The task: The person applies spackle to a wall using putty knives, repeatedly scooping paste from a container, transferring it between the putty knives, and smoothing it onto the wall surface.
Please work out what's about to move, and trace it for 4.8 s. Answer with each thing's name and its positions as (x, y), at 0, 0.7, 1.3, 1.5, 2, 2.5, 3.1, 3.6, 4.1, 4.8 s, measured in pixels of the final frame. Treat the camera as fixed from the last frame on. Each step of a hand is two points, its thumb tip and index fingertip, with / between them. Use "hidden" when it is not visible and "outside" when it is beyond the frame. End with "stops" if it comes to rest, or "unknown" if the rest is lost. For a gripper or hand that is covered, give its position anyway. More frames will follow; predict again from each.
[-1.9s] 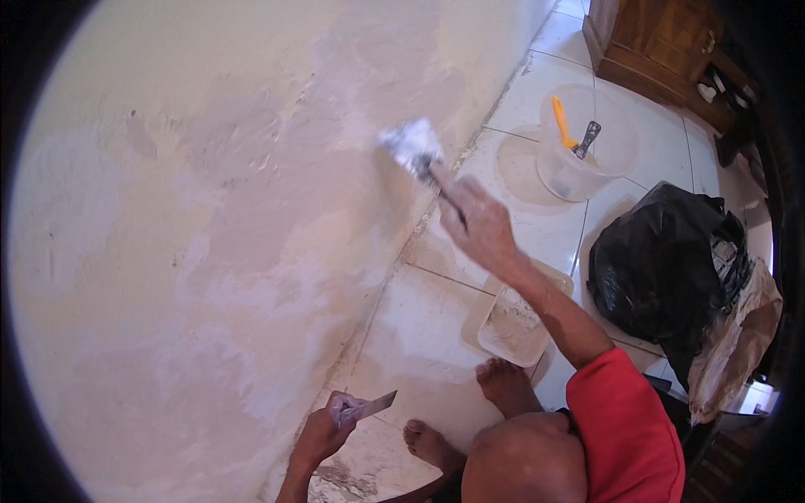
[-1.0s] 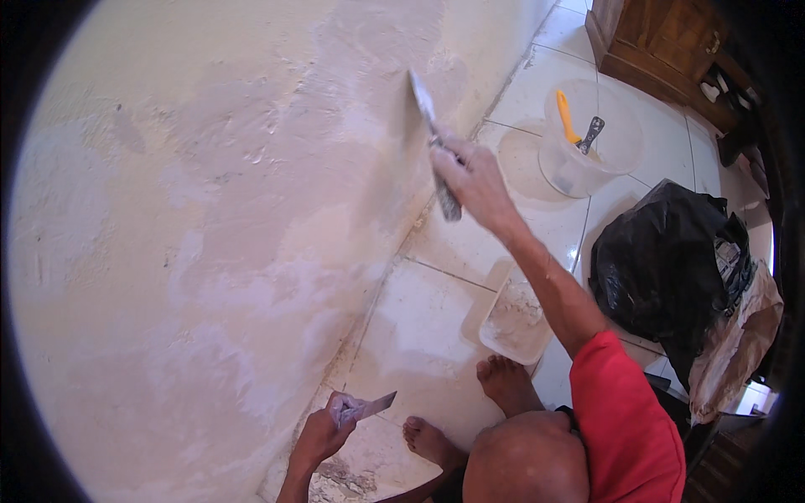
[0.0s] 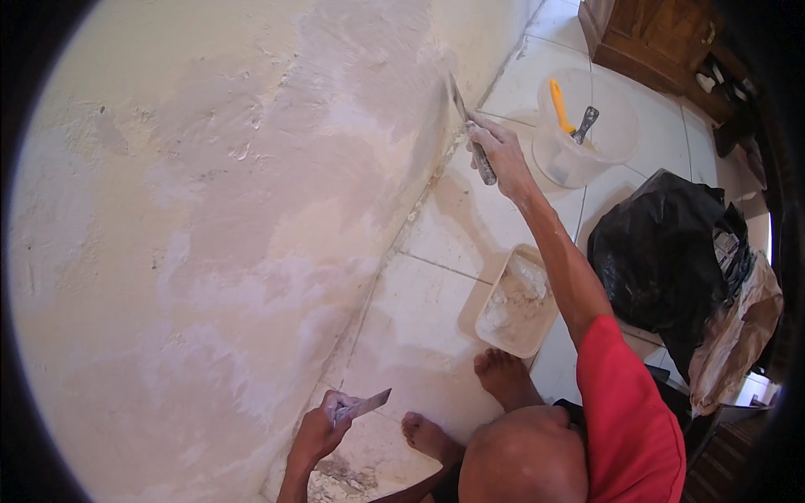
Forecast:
wide putty knife with gray handle: (465, 118) (470, 148) (402, 213) (455, 182) (502, 248) (521, 306) (533, 309) (524, 291) (541, 259) (535, 252)
flat rectangular metal scraper blade: (366, 405) (365, 406) (363, 408) (370, 404) (412, 358) (458, 363) (449, 358) (457, 304) (435, 293) (437, 291)
left hand: (352, 417)/(343, 402) (350, 418)/(340, 407) (347, 420)/(339, 407) (352, 417)/(344, 405) (399, 344)/(405, 333) (478, 323)/(477, 305) (450, 326)/(449, 313) (437, 296)/(439, 286) (415, 298)/(407, 288) (415, 291)/(409, 287)
right hand: (472, 133)/(465, 118) (471, 159)/(462, 152) (403, 227)/(399, 227) (449, 181)/(443, 174) (527, 266)/(524, 245) (534, 312)/(546, 316) (560, 319)/(554, 318) (558, 296)/(540, 285) (576, 277)/(566, 252) (585, 279)/(562, 251)

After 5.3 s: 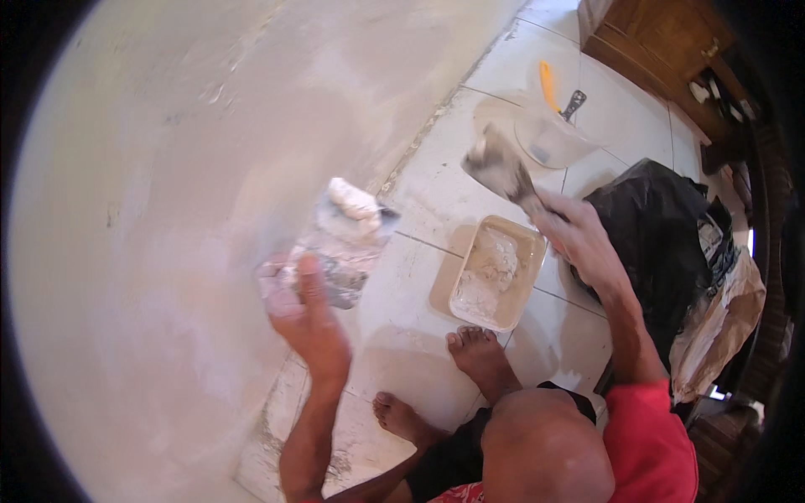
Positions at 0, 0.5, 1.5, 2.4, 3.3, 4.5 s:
wide putty knife with gray handle: (511, 179) (470, 111) (451, 116) (453, 106) (441, 118) (450, 127)
flat rectangular metal scraper blade: (345, 248) (255, 366) (290, 385) (295, 384) (300, 384) (302, 384)
left hand: (306, 259)/(303, 254) (228, 370)/(223, 358) (265, 388)/(261, 386) (272, 389)/(265, 384) (274, 384)/(267, 383) (276, 382)/(269, 381)
right hand: (543, 221)/(526, 199) (480, 126)/(471, 128) (464, 112)/(463, 118) (468, 106)/(478, 107) (462, 122)/(473, 123) (448, 146)/(453, 139)

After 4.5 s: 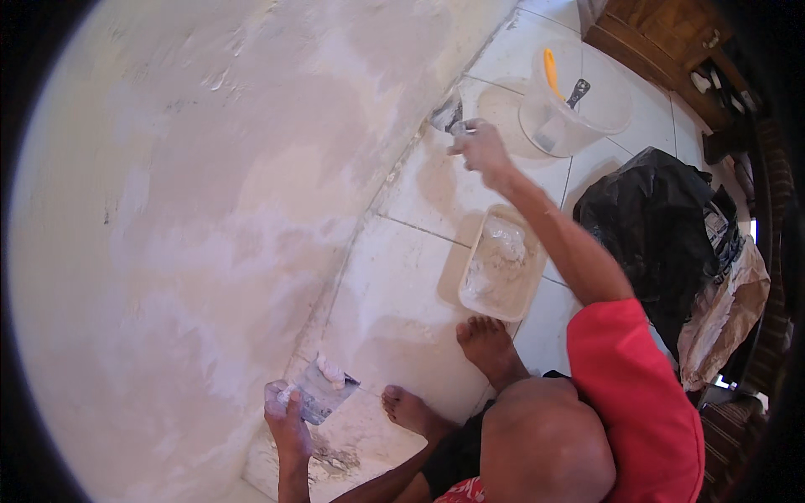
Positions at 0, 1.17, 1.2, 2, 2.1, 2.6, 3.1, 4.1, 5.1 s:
wide putty knife with gray handle: (452, 121) (378, 162) (378, 163) (405, 334) (398, 342) (421, 214) (457, 103) (447, 29) (444, 76)
flat rectangular metal scraper blade: (322, 389) (321, 388) (322, 388) (307, 357) (317, 349) (292, 376) (328, 382) (339, 388) (342, 398)
left hand: (296, 390)/(288, 390) (295, 392)/(287, 389) (295, 391)/(287, 388) (297, 370)/(286, 365) (303, 369)/(291, 364) (302, 385)/(290, 372) (323, 398)/(313, 389) (331, 404)/(323, 391) (332, 413)/(325, 402)
right hand: (451, 140)/(453, 132) (375, 190)/(380, 165) (380, 193)/(384, 169) (457, 335)/(429, 324) (442, 347)/(417, 342) (472, 242)/(445, 235) (468, 102)/(467, 108) (469, 22)/(468, 35) (441, 92)/(435, 85)

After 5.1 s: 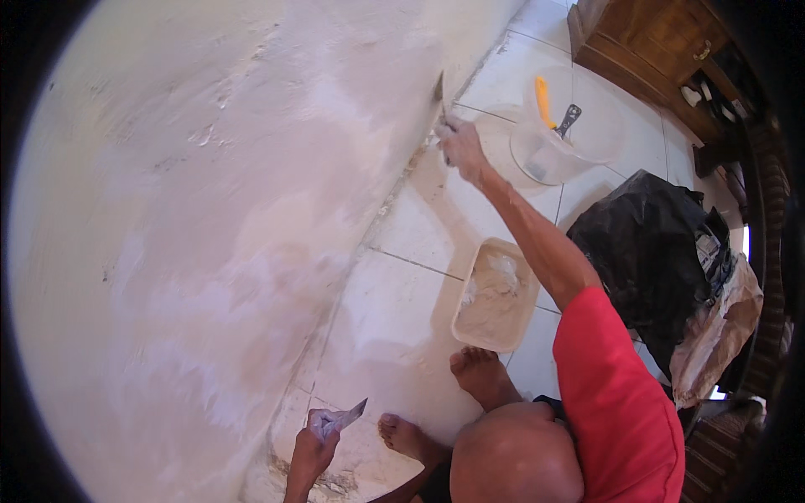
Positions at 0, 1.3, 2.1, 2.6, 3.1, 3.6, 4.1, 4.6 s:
wide putty knife with gray handle: (445, 113) (449, 96) (476, 69) (463, 81) (463, 95) (436, 118) (429, 121) (388, 243)
right hand: (442, 130)/(437, 122) (446, 113)/(442, 98) (470, 82)/(466, 76) (455, 101)/(450, 88) (454, 102)/(449, 93) (442, 131)/(436, 116) (426, 138)/(429, 123) (420, 266)/(405, 240)

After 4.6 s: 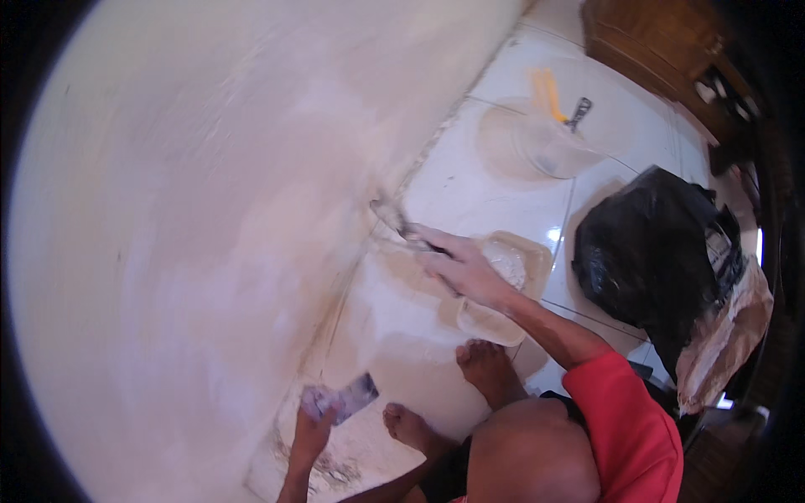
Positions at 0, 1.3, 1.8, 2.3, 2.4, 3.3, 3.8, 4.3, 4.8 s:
wide putty knife with gray handle: (405, 231) (421, 317) (461, 123) (414, 198) (453, 154) (457, 139) (413, 197) (423, 165) (444, 134)
flat rectangular metal scraper blade: (351, 397) (326, 380) (332, 373) (338, 381) (340, 382) (341, 385) (338, 390) (346, 392) (349, 391)
left hand: (340, 403)/(333, 393) (335, 385)/(333, 388) (324, 390)/(314, 381) (330, 394)/(322, 388) (331, 396)/(322, 390) (330, 398)/(322, 391) (330, 402)/(323, 394) (337, 404)/(330, 397) (338, 402)/(331, 395)
right hand: (434, 255)/(422, 229) (467, 322)/(443, 323) (454, 146)/(458, 126) (405, 204)/(417, 176) (442, 159)/(447, 142) (451, 153)/(448, 139) (412, 202)/(416, 178) (415, 179)/(414, 167) (437, 155)/(435, 140)

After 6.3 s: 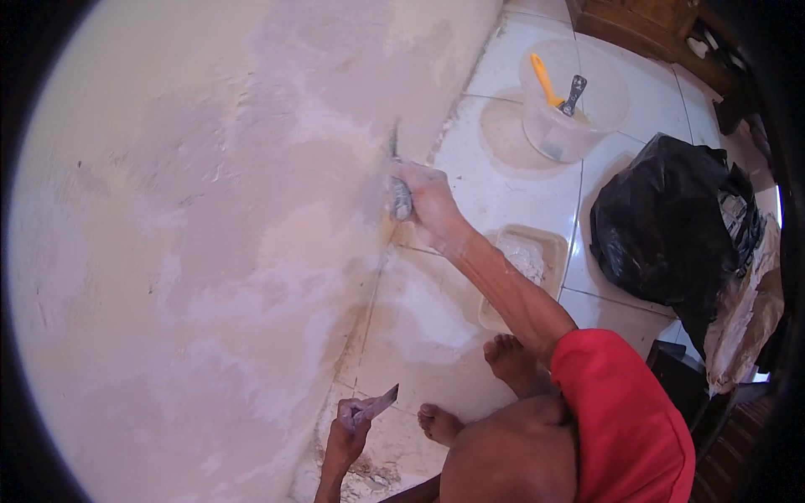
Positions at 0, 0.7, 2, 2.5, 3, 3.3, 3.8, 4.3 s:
wide putty knife with gray handle: (398, 176) (382, 176) (396, 182) (379, 146) (417, 186) (380, 226) (393, 196) (405, 179)
right hand: (394, 168)/(385, 177) (373, 212)/(389, 172) (390, 198)/(387, 181) (371, 161)/(367, 172) (413, 196)/(408, 178) (395, 247)/(389, 218) (381, 218)/(393, 191) (400, 192)/(394, 182)

